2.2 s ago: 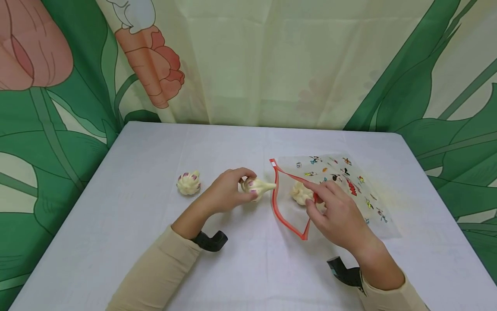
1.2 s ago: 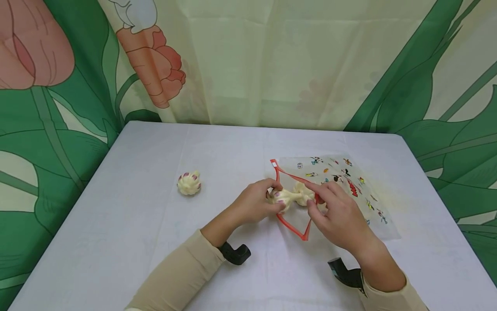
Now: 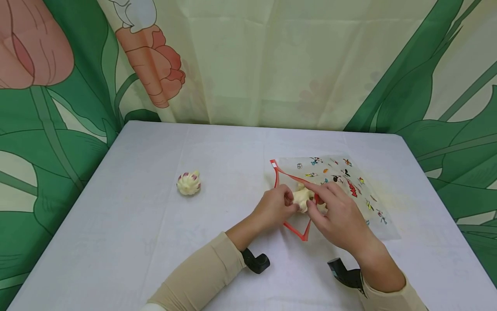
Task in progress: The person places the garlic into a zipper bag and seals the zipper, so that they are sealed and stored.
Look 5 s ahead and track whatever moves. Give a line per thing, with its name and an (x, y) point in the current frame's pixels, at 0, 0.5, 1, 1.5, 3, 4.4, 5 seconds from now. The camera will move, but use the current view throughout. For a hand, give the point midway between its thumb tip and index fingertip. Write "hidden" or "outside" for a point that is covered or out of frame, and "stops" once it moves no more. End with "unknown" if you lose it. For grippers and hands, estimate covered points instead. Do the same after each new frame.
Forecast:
left hand: (298, 206) (308, 206) (310, 202) (299, 200) (204, 184) (196, 182) (200, 185)

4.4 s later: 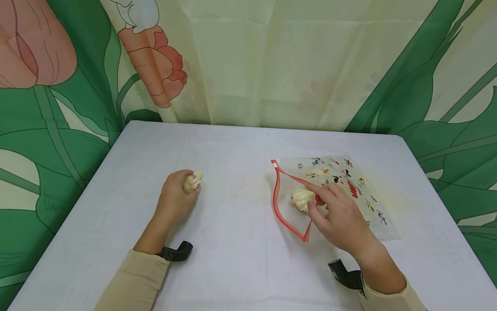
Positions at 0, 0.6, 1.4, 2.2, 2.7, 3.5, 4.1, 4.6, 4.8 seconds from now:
white garlic bulb: (192, 182) (197, 185) (241, 194) (277, 204) (285, 202) (289, 199) (291, 197) (296, 194) (298, 194)
left hand: (197, 182) (201, 184) (241, 196) (279, 205) (286, 204) (290, 203) (292, 204) (296, 200) (298, 201)

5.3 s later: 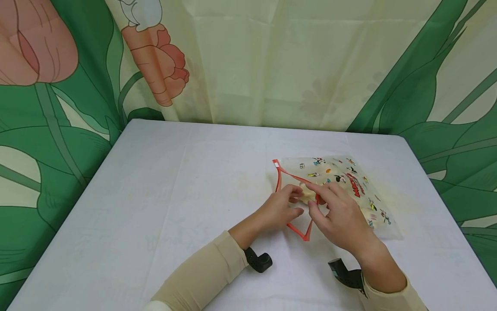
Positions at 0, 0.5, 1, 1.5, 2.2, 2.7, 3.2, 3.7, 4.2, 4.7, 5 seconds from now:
clear cartoon-print bag with red zipper: (333, 196) (334, 196) (333, 196) (335, 197) (329, 193) (323, 183) (322, 181) (326, 183) (329, 185) stops
left hand: (306, 202) (305, 201) (286, 176) (278, 160) (271, 161) (265, 164) (265, 176) (268, 183) (275, 183) (279, 184) (279, 185)
right hand: (313, 195) (312, 195) (311, 196) (311, 199) (311, 200) (313, 193) (322, 189) (303, 188) (283, 189) stops

